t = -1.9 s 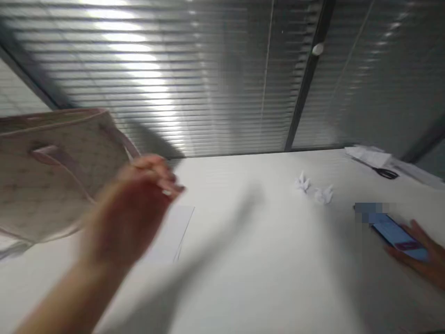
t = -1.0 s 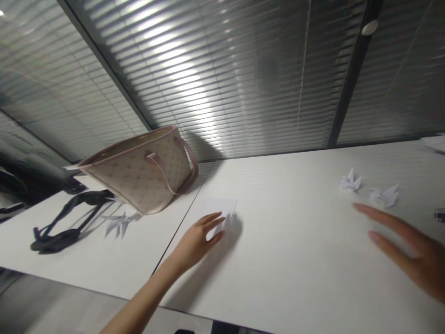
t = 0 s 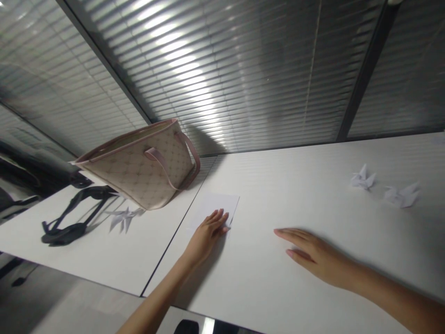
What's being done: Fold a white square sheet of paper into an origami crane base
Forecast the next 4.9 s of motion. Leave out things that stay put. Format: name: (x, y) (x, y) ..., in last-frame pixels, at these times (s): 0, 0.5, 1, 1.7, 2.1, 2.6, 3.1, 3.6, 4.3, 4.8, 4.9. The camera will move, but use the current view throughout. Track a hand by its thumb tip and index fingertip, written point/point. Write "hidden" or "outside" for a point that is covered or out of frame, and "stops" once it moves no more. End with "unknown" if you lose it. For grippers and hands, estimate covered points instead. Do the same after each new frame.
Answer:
white square paper sheet: (217, 210) (217, 211) (277, 227) (306, 242) (306, 239) (305, 227) (305, 227) (305, 227) (304, 230) (301, 234) (300, 237)
left hand: (228, 227)/(229, 214) (207, 225)/(222, 209) (268, 246)/(284, 224) (292, 258)/(287, 212) (287, 252)/(284, 210) (274, 250)/(271, 202) (287, 275)/(291, 230) (273, 232)/(275, 200) (282, 238)/(284, 206) (281, 239)/(286, 211) (280, 239)/(288, 213)
right hand: (289, 252)/(274, 233) (290, 252)/(274, 235) (317, 224)/(303, 200) (325, 245)/(311, 210) (330, 253)/(316, 210) (340, 237)/(326, 203) (374, 190)/(352, 186) (343, 211)/(335, 199) (328, 241)/(320, 207) (329, 244)/(315, 213) (329, 253)/(311, 219)

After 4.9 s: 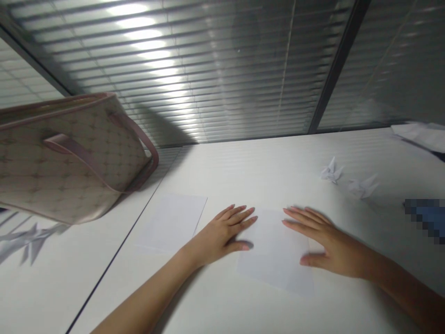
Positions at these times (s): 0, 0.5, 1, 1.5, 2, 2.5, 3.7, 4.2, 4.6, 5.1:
white square paper sheet: (274, 247) (280, 256) (288, 261) (285, 244) (295, 255) (287, 252) (286, 251) (286, 265) stops
left hand: (252, 251)/(261, 218) (258, 265)/(269, 224) (269, 273)/(273, 230) (260, 247)/(258, 240) (257, 277)/(270, 261) (284, 262)/(274, 246) (277, 248)/(274, 257) (289, 239)/(282, 246) (286, 228)/(283, 246) (286, 230)/(284, 248)
right hand: (302, 257)/(285, 223) (300, 277)/(276, 229) (313, 291)/(285, 229) (304, 241)/(298, 236) (307, 239)/(286, 225) (288, 245)/(304, 248) (288, 228)/(296, 237) (286, 235)/(294, 245) (289, 236)/(282, 230) (292, 237)/(281, 231)

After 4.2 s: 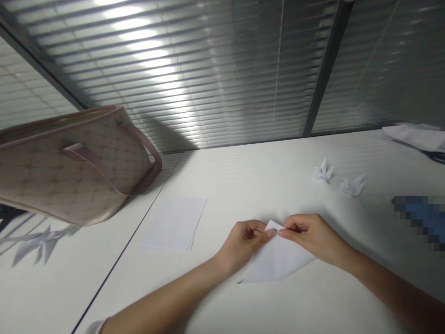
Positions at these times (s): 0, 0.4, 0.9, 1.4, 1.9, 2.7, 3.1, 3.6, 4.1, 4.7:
left hand: (279, 232)/(274, 241) (278, 224)/(276, 241) (277, 226)/(278, 243) (277, 226)/(279, 245) stops
right hand: (278, 231)/(286, 240) (282, 232)/(276, 227) (284, 233)/(275, 227) (286, 234)/(275, 227) (288, 235)/(276, 226) (288, 234)/(275, 225) (288, 233)/(274, 225) (289, 236)/(275, 228) stops

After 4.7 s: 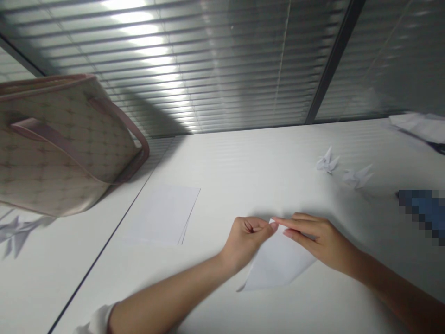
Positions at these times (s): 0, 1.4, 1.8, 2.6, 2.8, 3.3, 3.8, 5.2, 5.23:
white square paper sheet: (277, 259) (279, 260) (276, 245) (278, 236) stops
left hand: (278, 223)/(279, 241) (279, 230)/(272, 242) (269, 217)/(266, 230) (265, 213)/(266, 222) (264, 213)/(265, 222) (268, 214)/(267, 224) (269, 214)/(269, 219) stops
right hand: (288, 231)/(272, 223) (289, 238)/(298, 243) (295, 218)/(295, 219) (305, 200)/(302, 203) (307, 198)/(305, 203) (308, 197)/(305, 197) (309, 197)/(309, 192) (310, 197)/(307, 199) (310, 197)/(307, 199)

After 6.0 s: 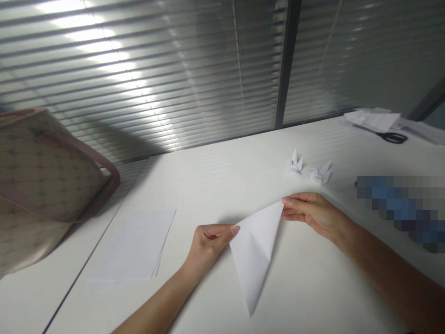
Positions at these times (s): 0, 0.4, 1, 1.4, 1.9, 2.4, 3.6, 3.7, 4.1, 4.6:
white square paper sheet: (255, 248) (257, 248) (258, 249) (257, 250) (258, 249) (260, 249) (265, 260) (265, 260) (263, 257) (263, 257)
left hand: (240, 230)/(245, 230) (241, 230)/(246, 234) (242, 230)/(248, 232) (243, 229)/(247, 237) (242, 229)/(246, 239) (243, 230)/(247, 241) (254, 241)/(254, 250) (254, 242)/(252, 250) (253, 241)/(250, 246) (253, 243)/(250, 245)
right hand: (282, 202)/(280, 204) (282, 200)/(282, 202) (276, 206)/(275, 212) (277, 205)/(275, 210) (273, 208)/(272, 215) (273, 211)/(276, 218) (269, 215)/(271, 221) (270, 214)/(271, 218) (273, 215)/(274, 218) (273, 216)/(277, 222)

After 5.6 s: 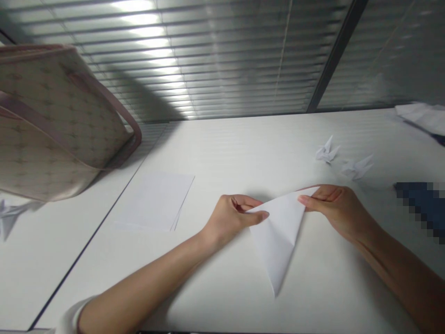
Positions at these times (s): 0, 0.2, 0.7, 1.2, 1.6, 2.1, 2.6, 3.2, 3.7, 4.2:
left hand: (272, 216)/(267, 210) (270, 214)/(265, 207) (269, 210)/(264, 210) (268, 209)/(264, 211) (267, 210)/(264, 213) (267, 209)/(263, 214) (263, 205)/(260, 211) (265, 206)/(261, 213) (267, 205)/(261, 211) (268, 204)/(262, 212)
right hand: (297, 200)/(303, 208) (299, 199)/(302, 206) (299, 198)/(304, 205) (299, 199)/(306, 206) (299, 198)/(304, 206) (299, 198)/(303, 205) (305, 186)/(299, 190) (292, 193)/(287, 199) (296, 189)/(288, 196) (291, 191)/(282, 202)

